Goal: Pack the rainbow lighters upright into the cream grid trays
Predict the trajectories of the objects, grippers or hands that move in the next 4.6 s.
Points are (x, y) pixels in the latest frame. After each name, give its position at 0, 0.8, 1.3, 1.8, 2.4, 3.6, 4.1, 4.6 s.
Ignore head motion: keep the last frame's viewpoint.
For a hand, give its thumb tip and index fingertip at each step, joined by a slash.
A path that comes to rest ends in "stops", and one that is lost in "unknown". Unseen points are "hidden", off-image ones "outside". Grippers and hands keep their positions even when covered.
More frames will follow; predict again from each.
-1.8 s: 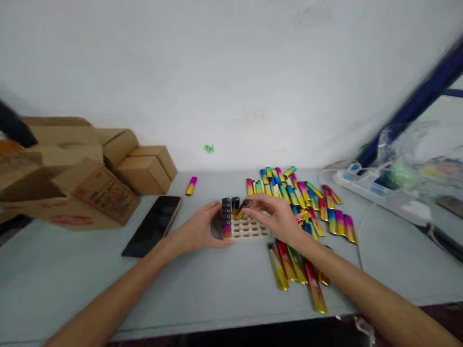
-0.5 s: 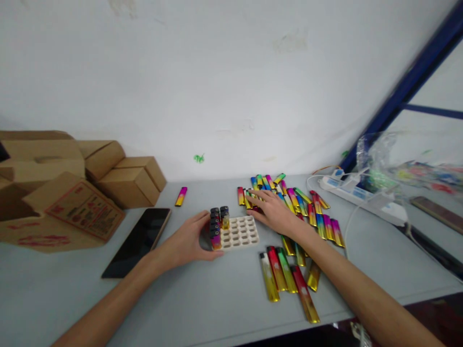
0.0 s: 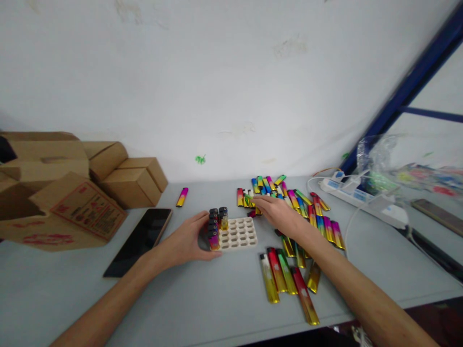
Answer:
green-gold lighter: (256, 204) (252, 188) (263, 198) (272, 203) (265, 200) (230, 224) (228, 226) (224, 225)
right hand: (258, 206)/(247, 207) (260, 194)/(256, 188) (256, 201)/(252, 196) (267, 191)/(273, 210) (269, 183)/(259, 204) (231, 230)/(229, 223) (231, 236)/(235, 229) (256, 211)/(251, 202)

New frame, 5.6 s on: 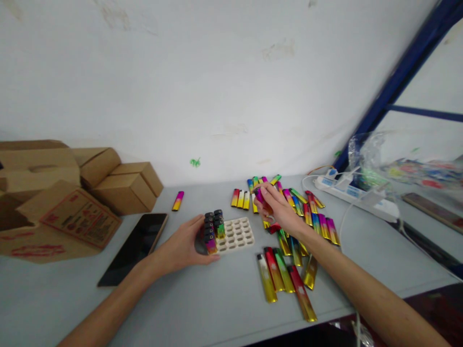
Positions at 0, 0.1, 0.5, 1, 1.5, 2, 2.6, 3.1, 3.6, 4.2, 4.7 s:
magenta-gold lighter: (260, 197) (260, 198) (264, 206) (260, 203) (235, 227) (224, 236) stops
right hand: (260, 189)/(254, 194) (257, 192)/(255, 200) (255, 199)/(267, 212) (250, 198)/(256, 207) (233, 230)/(232, 221) (222, 242)/(221, 232) (254, 207)/(255, 202) (258, 207)/(254, 204) (249, 202)/(251, 200) (258, 192)/(263, 214) (254, 192)/(248, 214)

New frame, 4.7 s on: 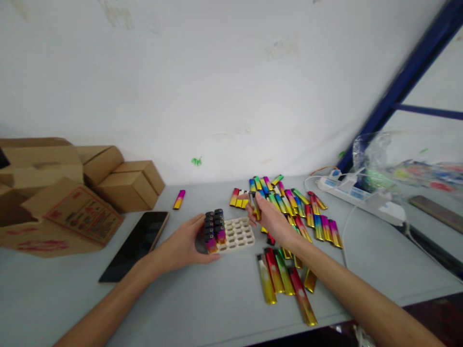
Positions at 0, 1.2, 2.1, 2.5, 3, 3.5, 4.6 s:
silver-gold lighter: (255, 205) (221, 240) stops
silver-gold lighter: (260, 215) (260, 215) (265, 218) (255, 211) (257, 199) (261, 201) (233, 221)
right hand: (255, 191)/(249, 213) (220, 249)/(223, 239) (262, 216)/(265, 209) (254, 215)/(252, 209) (253, 195)/(263, 213) (254, 202)/(268, 215) (233, 223)/(232, 221)

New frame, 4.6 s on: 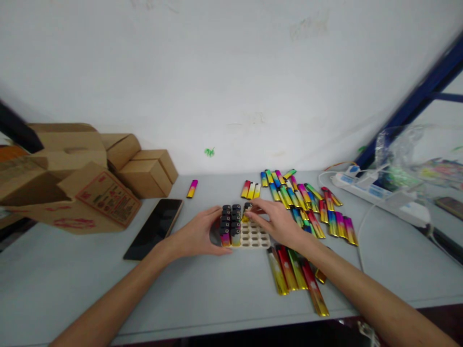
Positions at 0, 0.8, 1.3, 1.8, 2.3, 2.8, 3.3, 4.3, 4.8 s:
blue-gold lighter: hidden (272, 189) (266, 196) (270, 192) (283, 192) (283, 193) (260, 197) (245, 210) (242, 209)
left hand: (230, 250)/(233, 221) (231, 241)/(232, 217) stops
right hand: (246, 214)/(245, 211) (269, 198)/(269, 200) (270, 199)/(263, 189) (261, 191)/(267, 203) (272, 186)/(279, 201) (272, 188)/(279, 202) (257, 204)/(255, 200) (243, 217)/(242, 208) (241, 218)/(247, 211)

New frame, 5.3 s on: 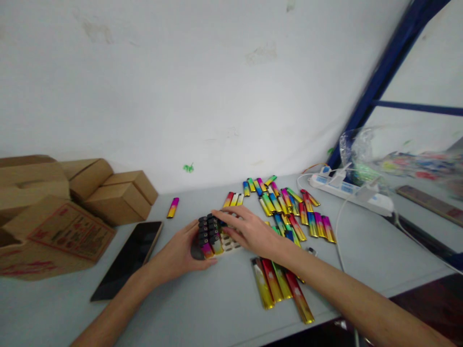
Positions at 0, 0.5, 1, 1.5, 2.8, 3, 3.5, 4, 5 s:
silver-gold lighter: (239, 200) (240, 202) (250, 205) (245, 200) (241, 215) (234, 229) (229, 229) (224, 226) (225, 230)
right hand: (225, 229)/(211, 215) (243, 210)/(238, 210) (251, 207)/(249, 197) (240, 203)/(246, 209) (236, 215)/(240, 221) (230, 233)/(230, 221) (228, 232)/(228, 224) (221, 237)/(226, 229) (256, 208)/(251, 204)

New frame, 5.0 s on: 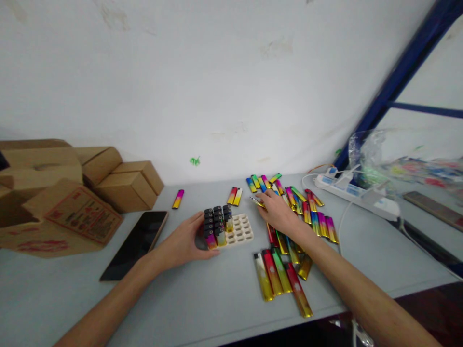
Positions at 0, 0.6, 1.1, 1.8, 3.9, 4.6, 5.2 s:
silver-gold lighter: (257, 200) (254, 198) (261, 199) (244, 198) (228, 231) stops
silver-gold lighter: (238, 197) (238, 197) (238, 197) (238, 197) hidden (257, 193) (259, 196)
red-gold lighter: (231, 196) (231, 196) (231, 196) (231, 196) hidden (245, 213) (245, 213)
right hand: (260, 205)/(254, 200) (247, 196)/(258, 210) (252, 201)/(264, 212) (245, 203)/(243, 206) unknown

